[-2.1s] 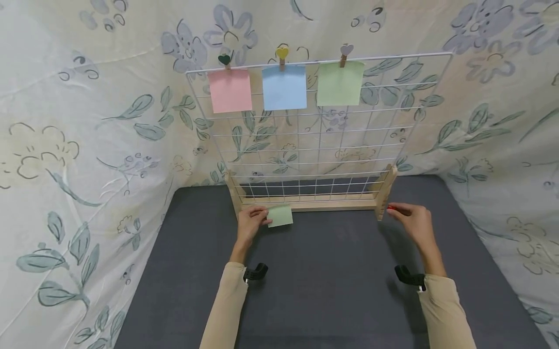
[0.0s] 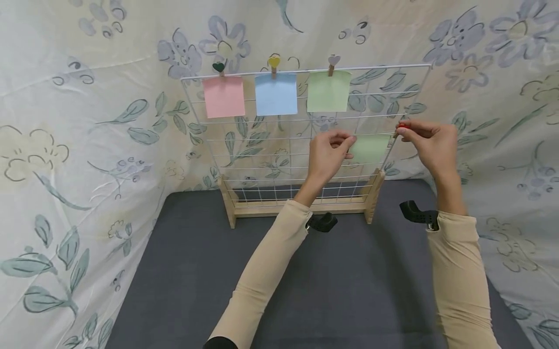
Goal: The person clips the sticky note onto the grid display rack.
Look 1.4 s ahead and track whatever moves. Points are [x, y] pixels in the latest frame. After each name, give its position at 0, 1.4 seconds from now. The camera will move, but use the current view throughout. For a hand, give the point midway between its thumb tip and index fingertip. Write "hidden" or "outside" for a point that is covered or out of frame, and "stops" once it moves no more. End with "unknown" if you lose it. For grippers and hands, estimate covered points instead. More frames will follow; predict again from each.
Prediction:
light green sticky note: [370, 149] [383, 86]
wooden clothespin with red heart: [398, 130] [390, 58]
left hand: [357, 138] [370, 71]
right hand: [402, 125] [397, 46]

